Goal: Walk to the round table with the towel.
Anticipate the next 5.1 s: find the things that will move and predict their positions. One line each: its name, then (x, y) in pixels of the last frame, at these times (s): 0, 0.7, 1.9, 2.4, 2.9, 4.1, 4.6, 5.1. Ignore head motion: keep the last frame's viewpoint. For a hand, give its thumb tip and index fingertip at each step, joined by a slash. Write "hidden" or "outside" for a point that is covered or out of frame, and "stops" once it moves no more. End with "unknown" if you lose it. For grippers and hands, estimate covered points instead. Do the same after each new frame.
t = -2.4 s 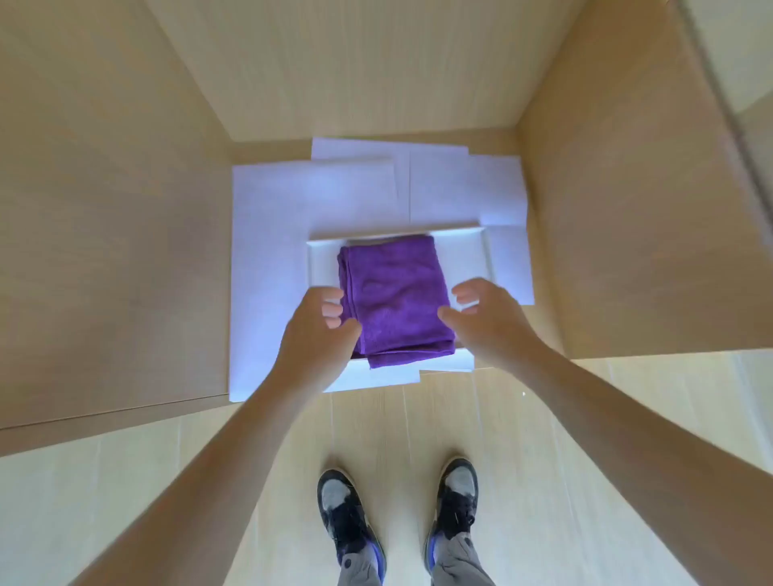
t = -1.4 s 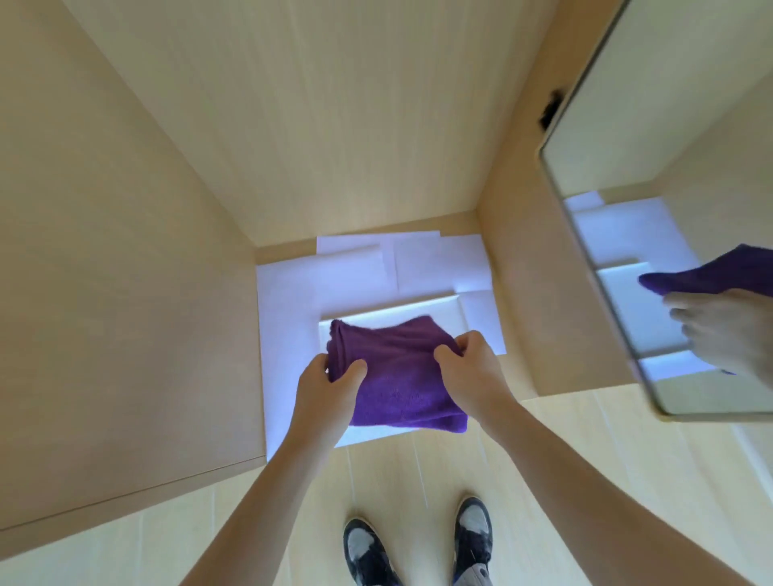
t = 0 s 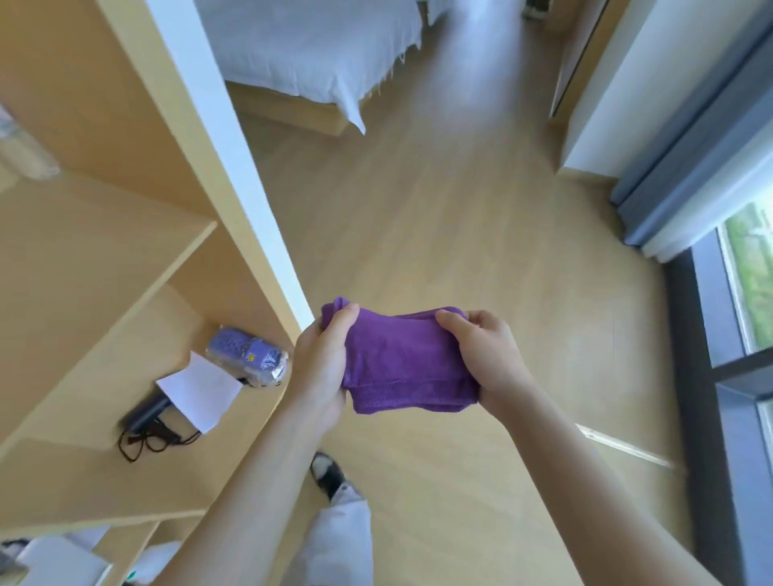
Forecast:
purple towel: (405, 360) (414, 139) (281, 6) outside outside outside outside outside
left hand: (359, 307)/(364, 314) (382, 96)/(393, 112) (251, 3)/(260, 2) outside outside outside outside outside
right hand: (437, 314)/(442, 324) (447, 116)/(446, 125) outside outside outside outside outside outside

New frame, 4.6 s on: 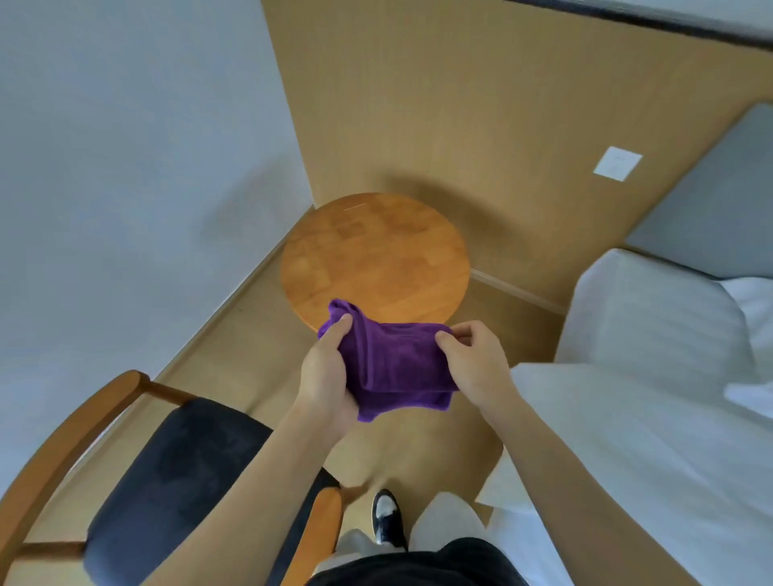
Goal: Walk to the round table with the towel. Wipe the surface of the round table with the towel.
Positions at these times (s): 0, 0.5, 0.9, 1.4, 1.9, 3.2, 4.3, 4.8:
purple towel: (396, 365) (422, 274) (418, 249) (390, 248) (385, 279) (370, 254) (357, 238) (343, 233)
left hand: (357, 320)/(371, 329) (412, 241)/(426, 245) (379, 234)/(394, 235) (327, 263)/(337, 261) (360, 288)/(350, 280) (343, 289)/(308, 261) (342, 294)/(308, 265) (342, 294)/(312, 268)
right hand: (440, 334)/(444, 336) (414, 240)/(414, 255) (443, 229)/(439, 229) (427, 214)/(426, 214) (415, 266)/(412, 258) (347, 273)/(332, 262) (341, 254)/(324, 246) (323, 254)/(308, 246)

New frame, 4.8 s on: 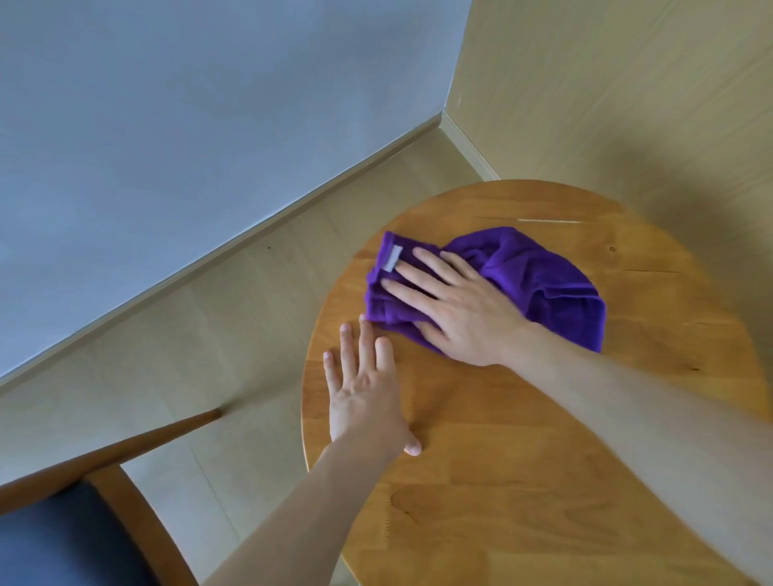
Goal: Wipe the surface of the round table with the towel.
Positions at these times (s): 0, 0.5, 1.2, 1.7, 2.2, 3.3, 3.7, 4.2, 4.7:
purple towel: (487, 290) (492, 282) (541, 277) (555, 275) (556, 267) (599, 296) (656, 270) (690, 301) (657, 310)
left hand: (419, 445)/(380, 340) (421, 447)/(383, 336) (436, 356)/(417, 247) (430, 354)/(437, 240) (426, 355)/(438, 236) (470, 353)/(452, 238) (539, 359)/(522, 244) (543, 358)/(516, 246) (542, 359)/(512, 248)
right hand: (417, 319)/(392, 278) (400, 293)/(389, 250) (476, 288)/(464, 245) (468, 284)/(456, 243) (467, 255)/(466, 215) (507, 284)/(516, 238) (600, 252)/(614, 215) (626, 292)/(634, 251) (607, 323)/(602, 276)

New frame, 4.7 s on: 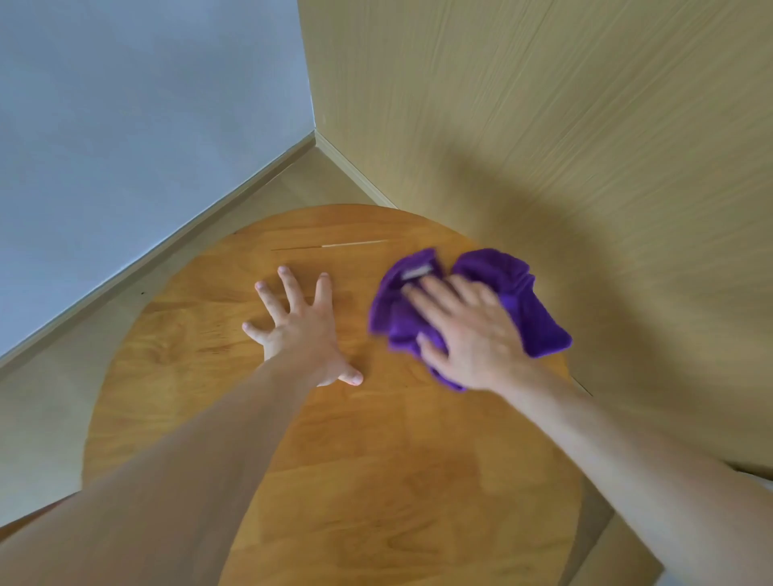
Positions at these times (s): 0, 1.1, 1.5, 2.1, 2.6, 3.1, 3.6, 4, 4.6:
purple towel: (465, 314) (458, 319) (494, 337) (480, 359) (507, 378) (519, 408) (523, 415) (519, 408) (526, 459)
left hand: (362, 382)/(323, 272) (359, 383)/(319, 273) (412, 393)/(394, 282) (409, 395)/(388, 282) (409, 386)/(408, 287) (443, 429)/(430, 326) (442, 440)/(428, 326) (437, 442)/(425, 326) (439, 436)/(463, 353)
right hand: (423, 334)/(417, 287) (428, 346)/(414, 297) (418, 358)/(421, 305) (415, 382)/(412, 325) (445, 403)/(438, 349) (438, 430)/(448, 377) (471, 446)/(464, 391) (459, 426)/(473, 372) (453, 488)/(472, 424)

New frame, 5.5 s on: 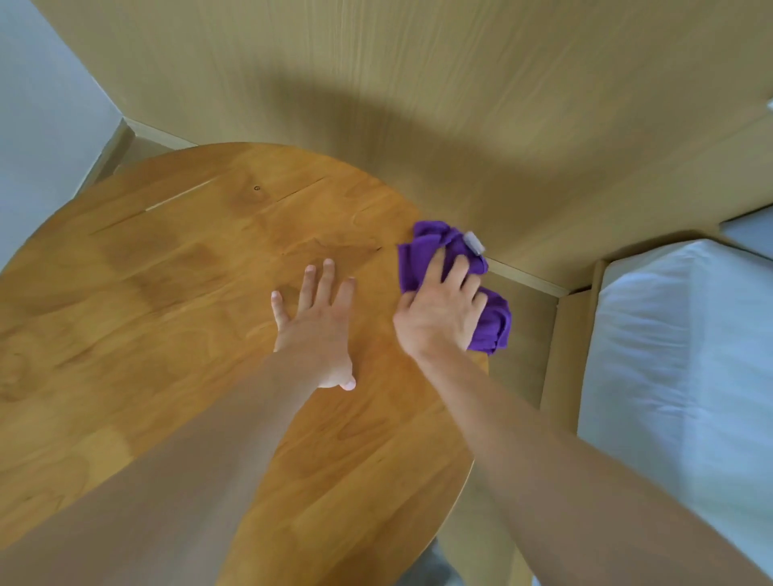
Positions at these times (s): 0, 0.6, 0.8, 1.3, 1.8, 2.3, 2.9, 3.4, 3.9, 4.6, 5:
purple towel: (453, 285) (434, 320) (439, 337) (437, 342) (434, 364) (443, 374) (444, 394) (454, 361) (450, 342) (453, 381) (445, 500)
left hand: (348, 384)/(346, 274) (351, 386)/(350, 273) (352, 387)/(350, 274) (349, 386)/(354, 274) (352, 377)/(370, 298) (385, 470)/(369, 338) (388, 474)/(372, 338) (387, 472)/(374, 338) (382, 467)/(378, 344) (392, 499)/(383, 401) (389, 502)/(382, 398)
right hand: (413, 296)/(443, 255) (384, 350)/(411, 292) (395, 379)/(383, 322) (388, 387)/(372, 332) (395, 410)/(398, 342) (411, 386)/(432, 337) (416, 396)/(439, 363) (442, 353)/(463, 334) (442, 322)/(463, 301) (438, 376)/(459, 351) (421, 470)/(431, 432)

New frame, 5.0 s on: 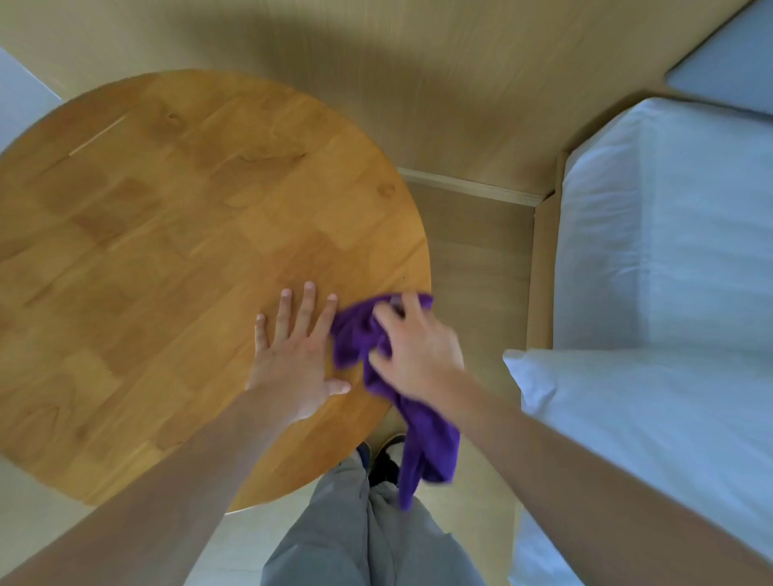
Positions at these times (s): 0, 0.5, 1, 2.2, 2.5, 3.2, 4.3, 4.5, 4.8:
purple towel: (401, 369) (385, 395) (378, 383) (381, 334) (358, 374) (321, 369) (265, 293) (278, 317) (301, 341)
left hand: (352, 380)/(327, 289) (350, 382)/(327, 289) (347, 382)/(327, 288) (349, 379)/(328, 291) (328, 342)/(347, 352) (277, 341)/(289, 336) (273, 369)/(238, 314) (287, 398)/(257, 343) (311, 421)/(275, 368)
right hand: (375, 347)/(382, 315) (371, 387)/(378, 356) (369, 404)/(370, 364) (372, 331)/(384, 307) (357, 308)/(372, 303) (364, 315)/(361, 297) (270, 321)/(268, 265) (291, 351)/(280, 296) (318, 395)/(305, 333)

